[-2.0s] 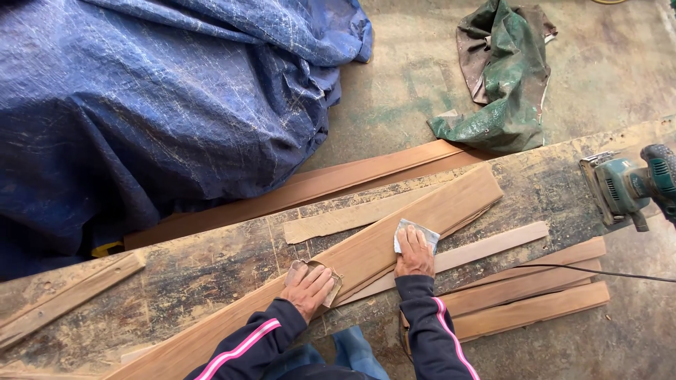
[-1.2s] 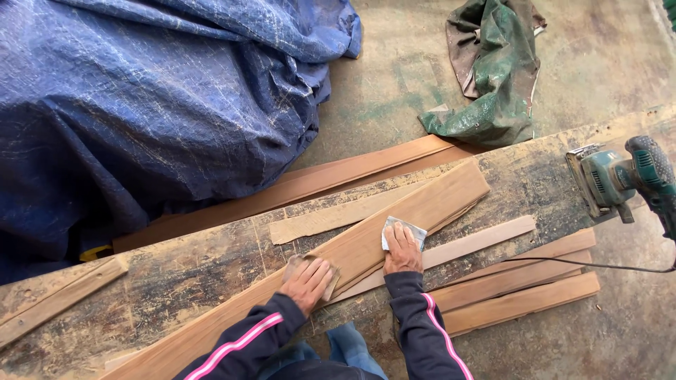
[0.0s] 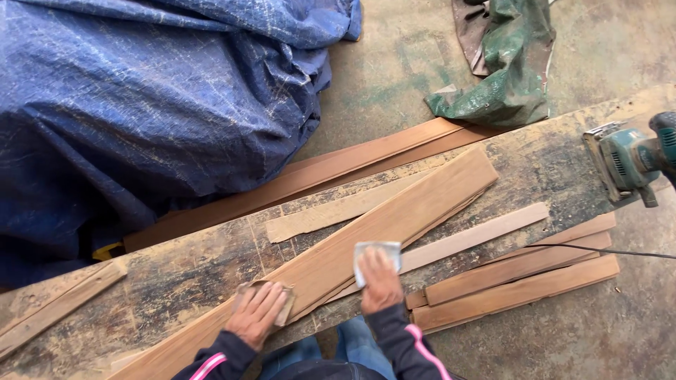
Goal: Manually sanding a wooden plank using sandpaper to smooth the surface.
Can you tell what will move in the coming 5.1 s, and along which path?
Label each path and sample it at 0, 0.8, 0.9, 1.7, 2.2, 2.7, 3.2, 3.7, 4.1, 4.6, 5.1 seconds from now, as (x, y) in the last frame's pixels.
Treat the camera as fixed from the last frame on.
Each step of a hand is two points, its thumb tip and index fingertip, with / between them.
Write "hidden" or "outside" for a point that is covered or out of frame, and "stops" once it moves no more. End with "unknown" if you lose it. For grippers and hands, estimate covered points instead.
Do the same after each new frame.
folded pale blue-white sandpaper: (377, 261) (370, 254) (358, 261) (325, 297) (359, 299) (348, 311) (321, 320) (316, 319) (339, 304) (353, 296) (394, 269)
worn brown sandpaper pad: (265, 301) (206, 331) (203, 333) (210, 333) (226, 322) (237, 323) (232, 323) (231, 320) (228, 319) (287, 302) (294, 303)
left hand: (271, 315)/(282, 291) (210, 347)/(220, 322) (211, 349)/(219, 325) (226, 351)/(226, 322) (255, 320)/(234, 300) (264, 318)/(241, 299) (260, 317)/(235, 298) (251, 323)/(239, 297) (246, 325)/(236, 297) (305, 302)/(293, 281) (310, 303)/(300, 281)
right hand: (373, 279)/(363, 255) (357, 273)/(344, 252) (351, 279)/(343, 253) (329, 313)/(318, 301) (374, 302)/(359, 299) (358, 314)/(343, 308) (326, 321)/(317, 316) (323, 321)/(310, 317) (346, 303)/(336, 298) (358, 297)/(350, 296) (397, 270)/(396, 268)

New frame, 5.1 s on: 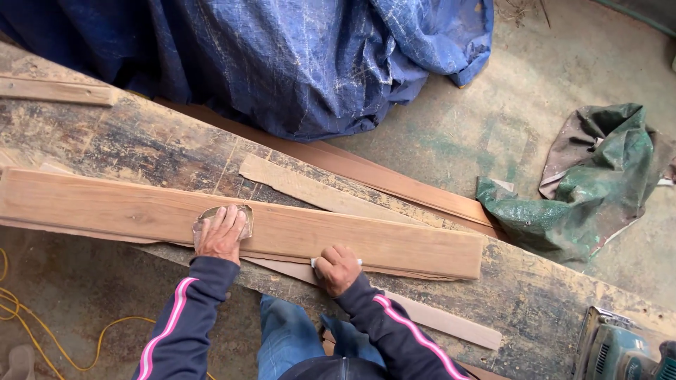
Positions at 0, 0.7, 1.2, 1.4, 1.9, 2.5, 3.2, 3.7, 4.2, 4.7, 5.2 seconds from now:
folded pale blue-white sandpaper: (320, 265) (413, 276) (486, 281) (537, 295) (406, 281) (303, 265) (143, 236) (160, 238) (215, 248) (325, 264) (389, 277)
worn brown sandpaper pad: (224, 225) (228, 223) (231, 218) (233, 219) (227, 227) (160, 219) (142, 209) (135, 209) (135, 207) (179, 221) (234, 236)
left hand: (238, 237)/(243, 213) (238, 239)/(245, 214) (240, 235)/(249, 212) (241, 234)/(250, 213) (240, 241)/(247, 216) (155, 230)/(171, 209) (154, 221)/(161, 199) (146, 221)/(154, 198) (148, 220)/(153, 198) (183, 235)/(198, 218) (241, 252)/(252, 232)
right hand: (323, 268)/(322, 265) (424, 284)/(412, 275) (490, 287)/(482, 277) (545, 299)/(539, 295) (409, 284)/(403, 278) (311, 269)/(301, 258) (149, 238)/(142, 233) (169, 242)/(158, 234) (224, 249)/(215, 241) (328, 265)/(326, 260) (394, 278)/(392, 275)

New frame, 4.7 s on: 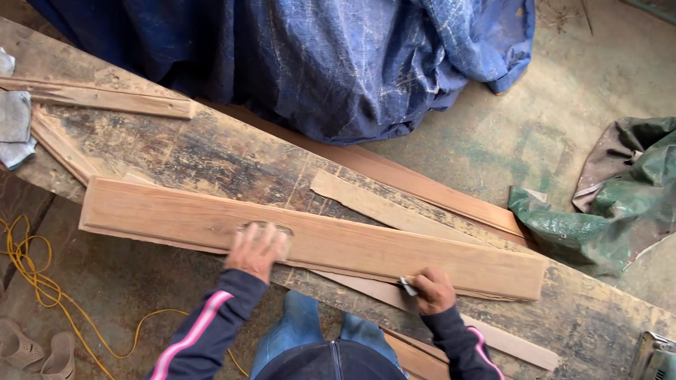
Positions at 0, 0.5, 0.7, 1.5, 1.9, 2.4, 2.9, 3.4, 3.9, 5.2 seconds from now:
folded pale blue-white sandpaper: (408, 285) (464, 297) (457, 295) (508, 299) (604, 318) (551, 281) (501, 271) (478, 276) (441, 264) (420, 246)
worn brown sandpaper pad: (264, 239) (314, 253) (315, 252) (318, 247) (318, 246) (318, 244) (325, 252) (267, 236) (262, 230) (261, 229)
left hand: (268, 252)/(282, 235) (319, 268)/(331, 249) (321, 268)/(333, 249) (325, 266)/(334, 246) (325, 265)/(333, 244) (324, 261)/(333, 241) (329, 272)/(341, 250) (266, 255)/(283, 234) (264, 251)/(279, 230) (262, 252)/(278, 231)
right hand: (411, 286)/(410, 281) (469, 297)/(468, 295) (462, 295)/(462, 293) (509, 297)/(512, 297) (602, 317)/(606, 314) (537, 295)/(540, 280) (492, 284)/(493, 264) (457, 276)/(467, 262) (426, 269)/(433, 251) (412, 248)/(419, 233)

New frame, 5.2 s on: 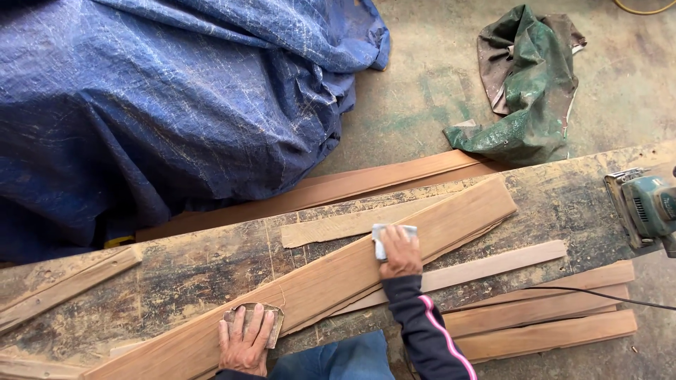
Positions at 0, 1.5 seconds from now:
folded pale blue-white sandpaper: (393, 240) (423, 249)
right hand: (389, 246)/(385, 230) (408, 258)/(408, 242)

